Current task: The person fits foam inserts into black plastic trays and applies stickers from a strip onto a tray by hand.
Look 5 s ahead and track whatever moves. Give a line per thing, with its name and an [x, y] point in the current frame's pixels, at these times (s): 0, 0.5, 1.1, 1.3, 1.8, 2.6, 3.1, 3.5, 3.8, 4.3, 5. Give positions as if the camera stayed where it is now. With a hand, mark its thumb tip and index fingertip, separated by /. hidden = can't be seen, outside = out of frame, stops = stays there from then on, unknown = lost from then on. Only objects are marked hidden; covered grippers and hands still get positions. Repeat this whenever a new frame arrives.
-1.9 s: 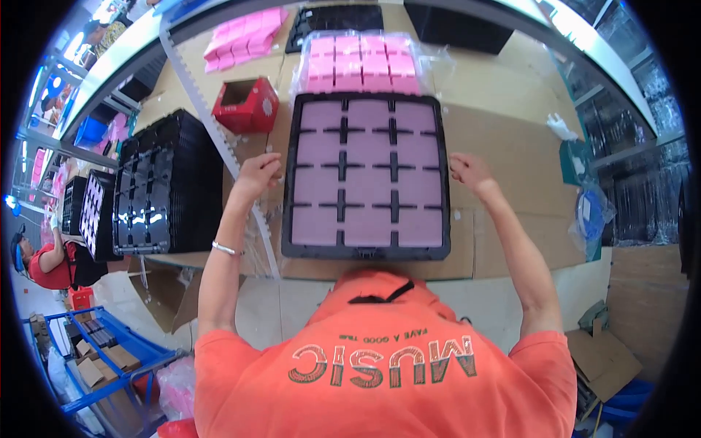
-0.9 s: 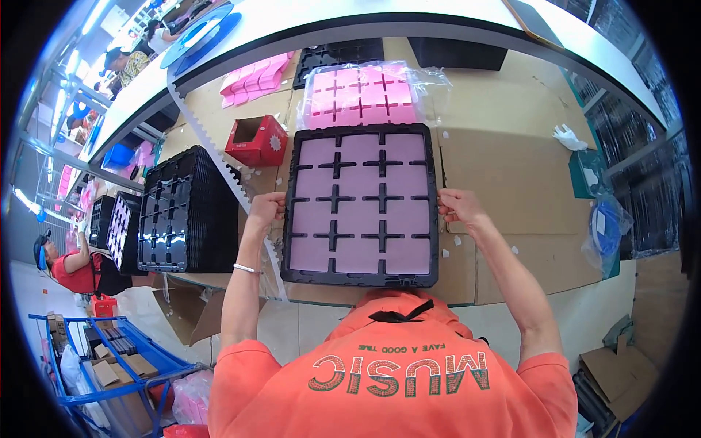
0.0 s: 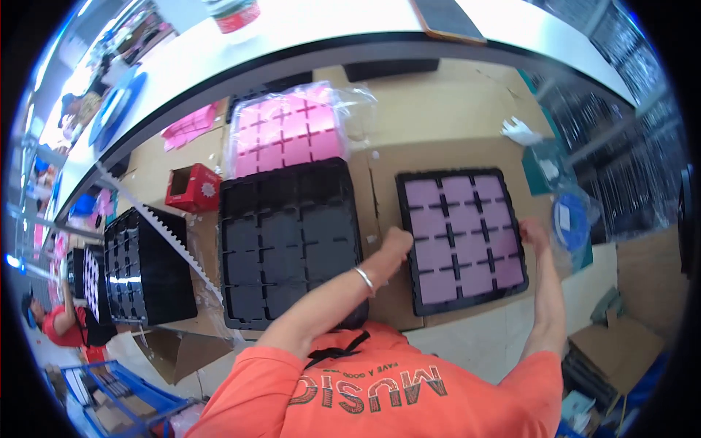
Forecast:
black tray with pink foam insert: [461, 239] [298, 294] stops
white notched sticker strip: [162, 228] [162, 228] [162, 228] [162, 228] [162, 228] [168, 242] [172, 267] [170, 244] [162, 241] [172, 219] [169, 216]
left hand: [405, 240]/[408, 245] [260, 177]/[254, 172] [212, 198]/[212, 195] [222, 185]/[220, 182] [176, 223]/[168, 214] [190, 298]/[217, 280] [184, 313]/[219, 298] [212, 312]/[222, 294] [220, 291]/[224, 275] [235, 284]/[230, 265] [224, 289]/[231, 280]
right hand: [521, 227]/[515, 226] [447, 174]/[445, 168] [292, 171]/[291, 166] [314, 135]/[316, 131] [218, 166]/[209, 160] [189, 201]/[183, 191] [199, 294]/[206, 286] [177, 232]/[187, 235] [220, 256]/[230, 260] [225, 273]/[235, 275] [263, 188]/[273, 185]

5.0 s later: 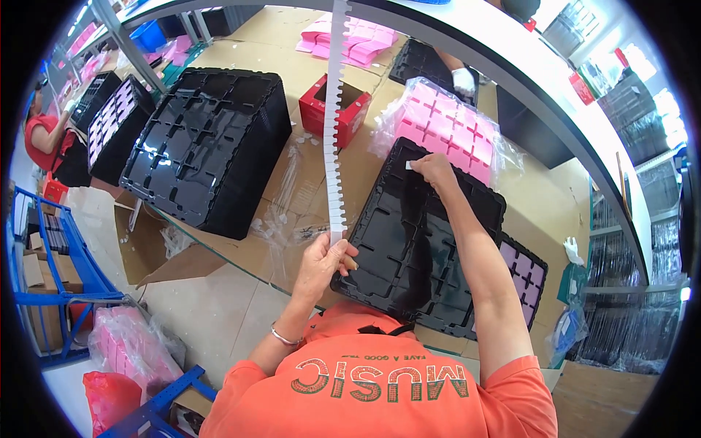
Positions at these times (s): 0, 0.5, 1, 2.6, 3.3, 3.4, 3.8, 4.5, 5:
white notched sticker strip: [332, 120] [323, 158] [314, 157] [308, 164] [315, 147] [317, 153] [315, 188] [316, 203] [341, 191]
small white sticker: hidden hidden hidden [349, 259] [480, 204] [479, 205] [484, 209] stops
left hand: [342, 241]/[346, 233] [342, 250]/[354, 249] [345, 259]/[346, 254] [317, 258]/[319, 248] [315, 257]/[322, 251] [314, 257]/[323, 253] [326, 271]/[342, 263] [337, 290]/[349, 272] [326, 273]/[339, 267]
right hand: [408, 164]/[415, 167] [373, 221]/[373, 222] [346, 247]/[353, 249] [353, 258]/[360, 266] [480, 202]/[495, 205] [481, 200]/[493, 202] [367, 253]/[363, 249] [360, 288]/[347, 277] [465, 315]/[459, 305]

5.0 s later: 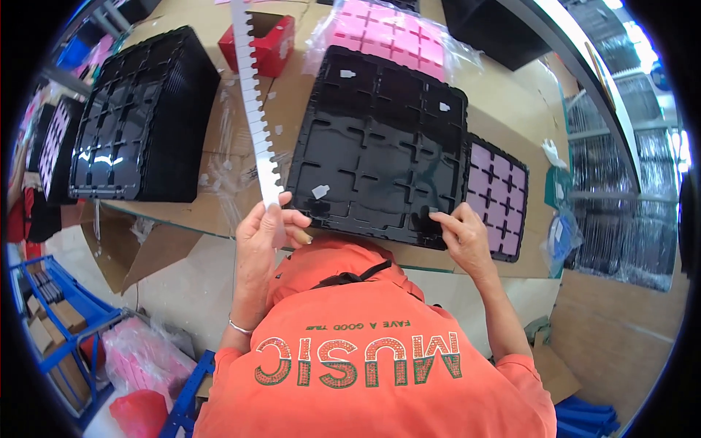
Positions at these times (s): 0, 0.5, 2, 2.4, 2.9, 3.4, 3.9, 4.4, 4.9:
white notched sticker strip: [251, 99] [259, 101] [258, 33] stops
small white sticker: hidden hidden [488, 156] [471, 124] [430, 107] [435, 107] [442, 106] stops
left hand: [272, 205]/[288, 195] [272, 203]/[289, 198] [430, 116]/[428, 110] [428, 106]/[423, 104] [259, 84]/[257, 86] [331, 80]/[327, 80] [338, 71]/[333, 71] [332, 77]/[325, 77] [323, 78]/[317, 81]
right hand: [447, 227]/[437, 216] [405, 231]/[396, 212] [487, 160]/[484, 165] [468, 127]/[466, 137] [431, 109]/[438, 107] [434, 115]/[431, 102] [467, 141]/[461, 133] [476, 154]/[470, 143] [474, 162]/[469, 152]

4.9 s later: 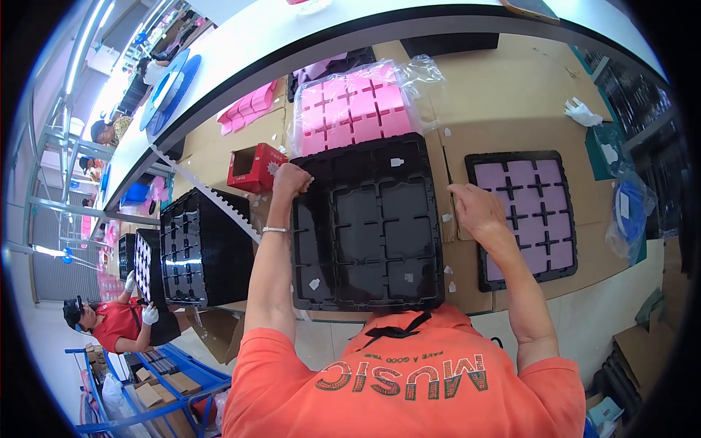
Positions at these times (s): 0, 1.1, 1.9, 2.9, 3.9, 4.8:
left hand: [308, 179]/[306, 183] [269, 178]/[273, 180] [395, 154]/[390, 153] [366, 154]/[365, 160] [312, 289]/[307, 285] [313, 278]/[311, 280]
right hand: [460, 198]/[453, 189] [471, 210]/[465, 201] [475, 216]/[469, 206] [487, 238]/[482, 226] [473, 229]/[468, 221] [457, 228]/[451, 219]

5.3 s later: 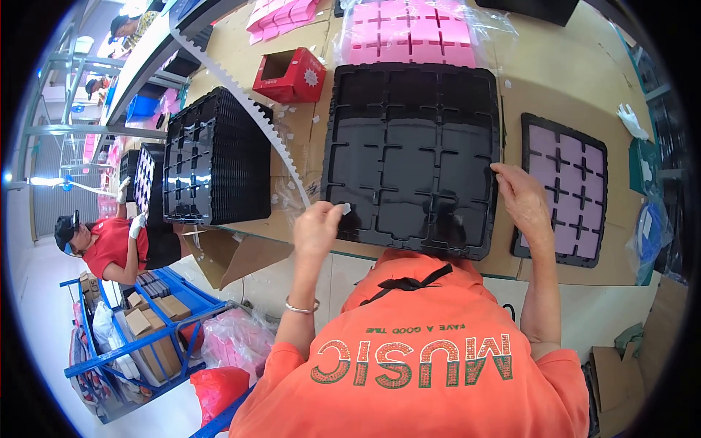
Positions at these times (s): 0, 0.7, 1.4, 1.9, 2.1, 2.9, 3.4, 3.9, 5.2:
pink slotted foam sheet: [410, 35] [410, 35] [410, 35] [410, 35] [410, 35] [415, 46] [414, 44] [408, 40] [406, 157]
small white sticker: [346, 208] [314, 204] hidden hidden hidden hidden hidden hidden hidden
left hand: [336, 206]/[331, 210] [305, 197]/[308, 203] [273, 60]/[270, 56] [242, 143]/[235, 135] [276, 115]/[274, 107] [362, 77]/[355, 75] [355, 52]/[347, 55] [341, 47]/[342, 42] [327, 215]/[322, 196]
right hand: [503, 178]/[499, 166] [493, 171]/[490, 159] [530, 173]/[527, 158] [532, 150]/[530, 140] [516, 99]/[515, 94] [477, 77]/[482, 78] [482, 62]/[487, 65] [488, 57]/[481, 52] [481, 226]/[476, 218]

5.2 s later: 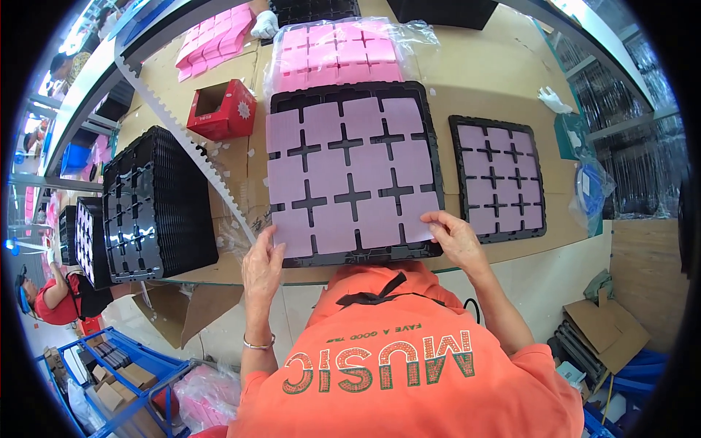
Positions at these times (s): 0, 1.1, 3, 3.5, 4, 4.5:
pink slotted foam sheet: [350, 175] [351, 181] [383, 155] [379, 160] [383, 138] [480, 125]
left hand: [281, 247]/[272, 229] [286, 259]/[276, 236] [278, 169]/[269, 159] [305, 184]/[272, 161] [293, 199]/[282, 188] [249, 248]/[253, 244]
right hand: [432, 225]/[425, 220] [434, 234]/[429, 227] [468, 126]/[462, 111] [457, 116]/[456, 112] [456, 119]/[451, 114] [521, 140]/[519, 137]

